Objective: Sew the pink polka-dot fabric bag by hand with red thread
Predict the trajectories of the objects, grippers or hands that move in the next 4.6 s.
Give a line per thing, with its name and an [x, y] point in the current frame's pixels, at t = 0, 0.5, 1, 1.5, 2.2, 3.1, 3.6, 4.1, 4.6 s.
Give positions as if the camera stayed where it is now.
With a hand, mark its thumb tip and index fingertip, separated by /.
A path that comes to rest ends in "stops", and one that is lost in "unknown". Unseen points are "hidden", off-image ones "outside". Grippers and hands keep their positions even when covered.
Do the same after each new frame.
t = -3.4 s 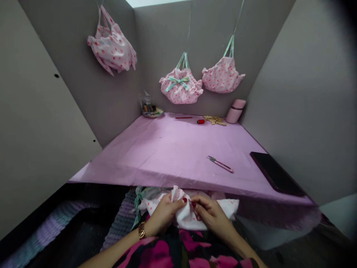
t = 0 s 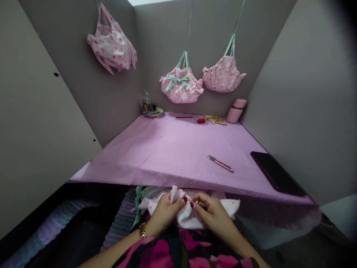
pale pink polka-dot fabric bag: [189, 212] [188, 212] [189, 212] [188, 212] [185, 213] [198, 210] [198, 209] [198, 209] [193, 210]
needle with red thread: [191, 202] [191, 202] [191, 202] [191, 201] [190, 202] [240, 202] [225, 201] [214, 200] [198, 200]
left hand: [187, 199]/[186, 202] [188, 200]/[187, 202] [186, 198]/[185, 201] [187, 198]/[187, 203] [189, 198]/[189, 206] [183, 195]/[185, 197] [183, 193]/[183, 196] [185, 193]/[186, 196] [186, 192]/[188, 197]
right hand: [193, 203]/[190, 205] [193, 203]/[192, 207] [193, 202]/[192, 207] [191, 201]/[190, 207] [191, 202]/[188, 198] [280, 198]/[279, 202] unknown

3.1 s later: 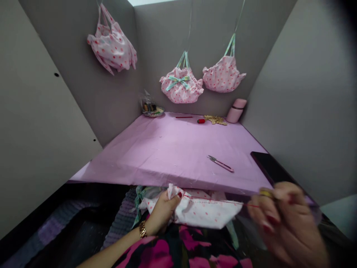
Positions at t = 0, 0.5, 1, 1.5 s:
needle with red thread: [240, 203] [225, 201] [214, 200] [198, 200]

